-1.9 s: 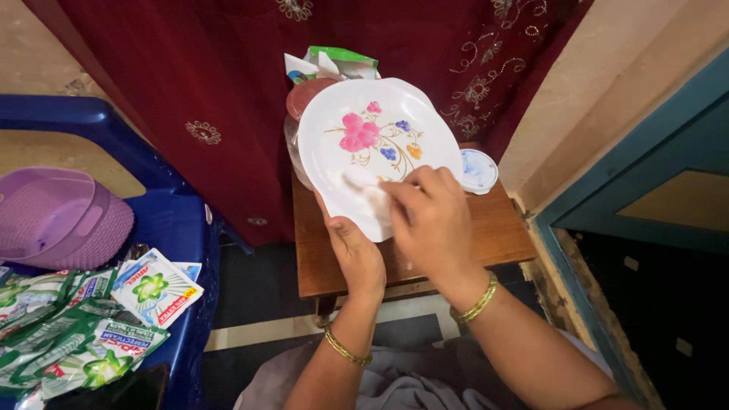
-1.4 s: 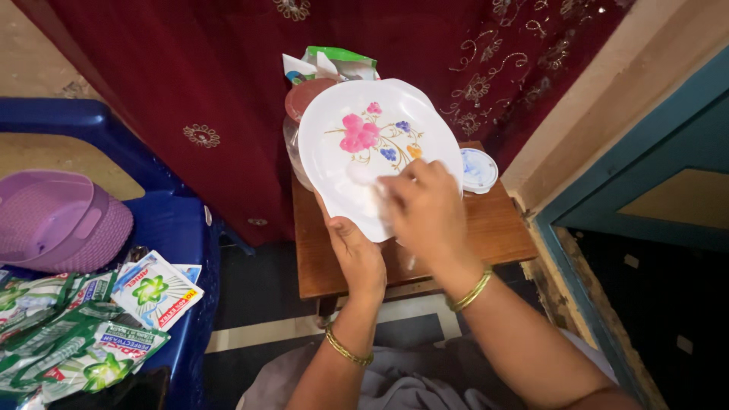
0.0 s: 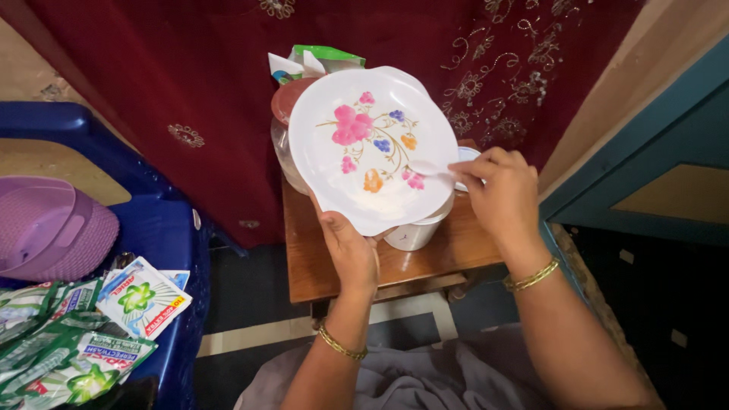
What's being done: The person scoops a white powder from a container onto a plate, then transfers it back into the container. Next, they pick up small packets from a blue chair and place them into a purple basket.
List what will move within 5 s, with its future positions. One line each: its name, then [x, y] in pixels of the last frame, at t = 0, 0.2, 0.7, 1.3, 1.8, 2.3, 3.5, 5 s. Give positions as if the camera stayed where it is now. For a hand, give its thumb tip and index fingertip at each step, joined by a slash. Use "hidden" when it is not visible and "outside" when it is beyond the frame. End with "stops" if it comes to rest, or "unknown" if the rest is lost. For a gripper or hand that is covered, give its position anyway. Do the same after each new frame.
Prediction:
white floral plate: [372, 149] [371, 150] [388, 153] [330, 141] [335, 142] [354, 148] [358, 146] [360, 136]
small white plastic spoon: [432, 170] [419, 192] [392, 203] [442, 168] [423, 168] [393, 201] [403, 189] [422, 186]
left hand: [322, 217]/[313, 182] [327, 214]/[312, 180] [369, 214]/[340, 177] [311, 219]/[276, 187] [319, 216]/[283, 182] [335, 218]/[307, 182] [346, 217]/[312, 179] [356, 214]/[316, 176]
right hand: [457, 178]/[452, 167] [445, 200]/[438, 189] [421, 217]/[418, 205] [465, 182]/[462, 176] [452, 185]/[447, 167] [416, 209]/[409, 196] [427, 208]/[418, 195] [452, 200]/[439, 189]

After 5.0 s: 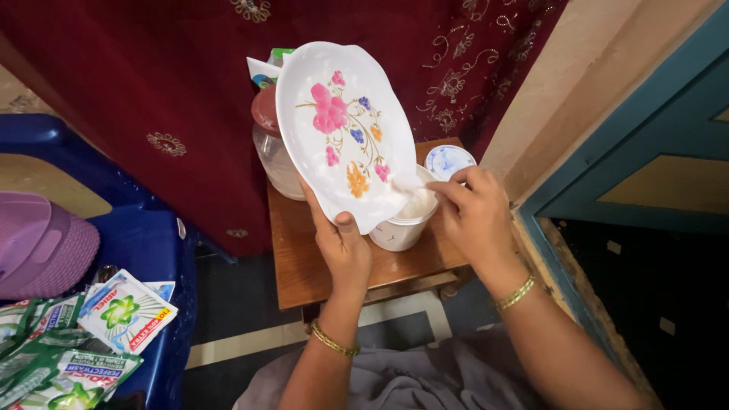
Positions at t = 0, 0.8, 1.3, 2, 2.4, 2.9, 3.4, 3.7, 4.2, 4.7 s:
white floral plate: [345, 134] [345, 135] [346, 134] [347, 135] [345, 135] [344, 135] [345, 136] [345, 135] [344, 136] [308, 137]
small white plastic spoon: [411, 184] [403, 190] [414, 171] [409, 187] [415, 187] [418, 185] [421, 179] [422, 183] [434, 183] [424, 188]
left hand: [343, 215]/[302, 176] [343, 215]/[302, 177] [341, 215]/[302, 176] [343, 217]/[303, 177] [342, 217]/[302, 177] [340, 216]/[301, 176] [340, 217]/[300, 179] [340, 218]/[301, 177] [337, 217]/[300, 177] [282, 229]/[253, 198]
right hand: [442, 198]/[428, 187] [433, 205]/[418, 195] [435, 183]/[432, 172] [441, 203]/[430, 191] [444, 203]/[431, 189] [443, 203]/[434, 188] [445, 197]/[437, 184] [442, 203]/[433, 189] [453, 199]/[448, 188] [448, 189]/[449, 182]

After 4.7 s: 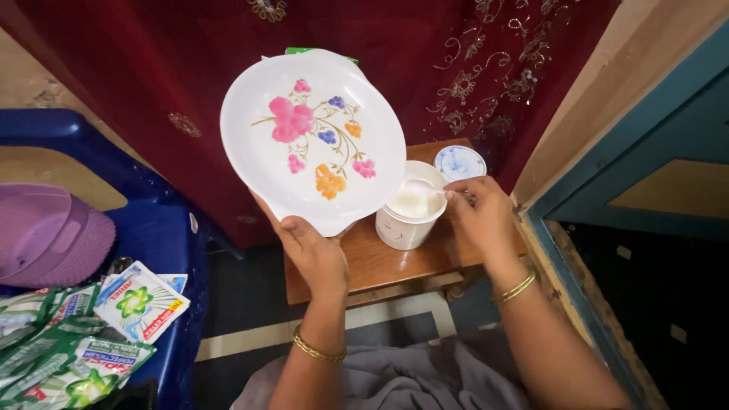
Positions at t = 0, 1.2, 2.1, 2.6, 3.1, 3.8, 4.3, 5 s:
white floral plate: [313, 139] [380, 233] [387, 255] [371, 260] stops
white plastic container: [410, 210] [528, 202] [407, 172] [418, 172] [421, 165] [426, 163] [423, 169] [424, 171]
white lid with blue pattern: [460, 165] [460, 165] [460, 165] [460, 165] [460, 165] [477, 113] [429, 145] [427, 152]
left hand: [286, 225]/[260, 196] [277, 215]/[314, 212] [324, 246]/[319, 231] [298, 228]/[283, 213] [344, 207]/[336, 187] [437, 189]/[385, 135] [439, 186]/[399, 137] [441, 185]/[398, 138]
right hand: [449, 194]/[451, 187] [560, 165]/[570, 161] [431, 140]/[430, 132] [450, 145]/[449, 141] [445, 131]/[445, 121] [465, 152]/[454, 88] [437, 174]/[398, 124] [430, 176]/[404, 126]

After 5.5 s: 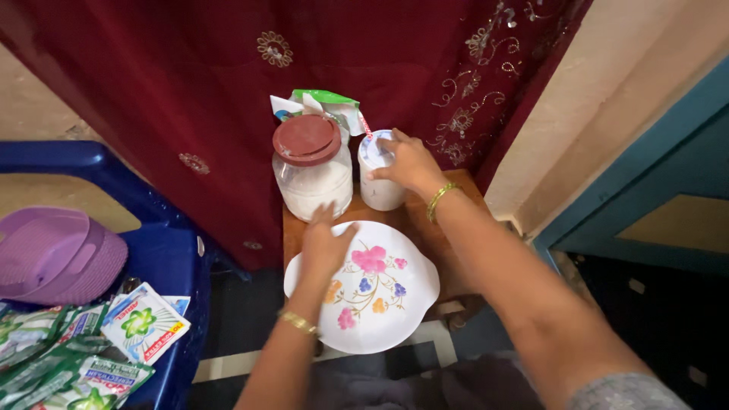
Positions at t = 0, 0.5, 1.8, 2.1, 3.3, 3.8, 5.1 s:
white floral plate: [362, 286] [354, 286] [436, 263] stops
white plastic container: [383, 174] [376, 175] [357, 177] [376, 164] [314, 250] [316, 249] [357, 194]
white lid with blue pattern: [382, 150] [377, 153] [355, 150] [384, 140] [310, 235] [313, 236] [362, 170]
left hand: [357, 226]/[332, 202] [284, 278]/[275, 283] [346, 243]/[333, 229] [345, 252]/[329, 223] [335, 273]/[272, 233] [335, 273]/[273, 231] [306, 255]/[273, 228]
right hand: [376, 177]/[381, 135] [407, 257]/[410, 244] [336, 178]/[359, 126] [357, 187]/[370, 111] [328, 278]/[272, 233] [306, 276]/[276, 225] [355, 191]/[350, 144]

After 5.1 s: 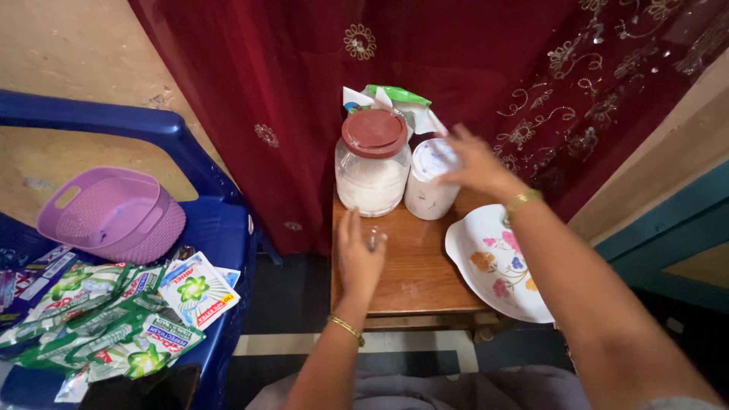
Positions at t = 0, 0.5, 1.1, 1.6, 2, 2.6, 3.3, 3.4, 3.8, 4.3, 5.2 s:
white plastic container: [433, 182] [416, 171] stops
white lid with blue pattern: [437, 159] [422, 151] stops
purple plastic basket: [111, 214] [111, 214] [130, 188] [371, 260] [362, 251] stops
blue plastic armchair: [137, 264] [137, 264] [137, 264] [137, 264] [137, 264] outside outside outside outside outside outside
green detergent sachet strip: [72, 287] [72, 287] [72, 287] [72, 287] [72, 287] [72, 287] [72, 287] [72, 287] [72, 287] [72, 287] [88, 302]
left hand: [384, 237]/[355, 208] [196, 231]/[137, 211] [164, 225]/[161, 212] [373, 348]/[385, 324] [203, 289]/[107, 294] outside outside outside outside [188, 361]/[152, 324] [7, 322]/[19, 309]
right hand: [439, 178]/[439, 130] [534, 205]/[538, 200] [397, 243]/[387, 233] [402, 231]/[403, 214] [359, 254]/[354, 239] [235, 279]/[239, 298] [252, 285]/[245, 304] [254, 288]/[246, 305] [243, 308]/[246, 295] [236, 308]/[231, 296] [122, 339]/[109, 322]

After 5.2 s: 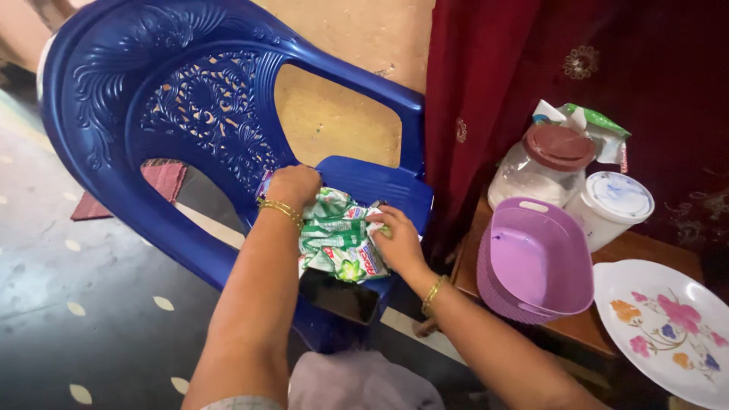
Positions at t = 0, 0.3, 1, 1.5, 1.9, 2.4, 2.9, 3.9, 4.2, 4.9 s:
green detergent sachet strip: [325, 203] [368, 199] [383, 201] stops
purple wrapped soap bar: hidden hidden [296, 211] [300, 188] [375, 164] [567, 230] [546, 236] [515, 247] stops
left hand: [306, 191]/[309, 186] [365, 196]/[368, 183] [291, 206]/[278, 185] [291, 191]/[282, 171] [368, 183]/[363, 143] [543, 250]/[555, 213] [514, 252]/[514, 249] [331, 182]/[324, 178] [272, 236]/[264, 229] [286, 208]/[272, 203]
right hand: [375, 234]/[371, 219] [372, 202]/[378, 177] [320, 191]/[310, 170] [318, 198]/[314, 181] [389, 156]/[388, 149] [571, 249]/[556, 209] [532, 260]/[536, 241] [375, 185]/[379, 174] [309, 193]/[310, 189] [303, 202]/[290, 188]

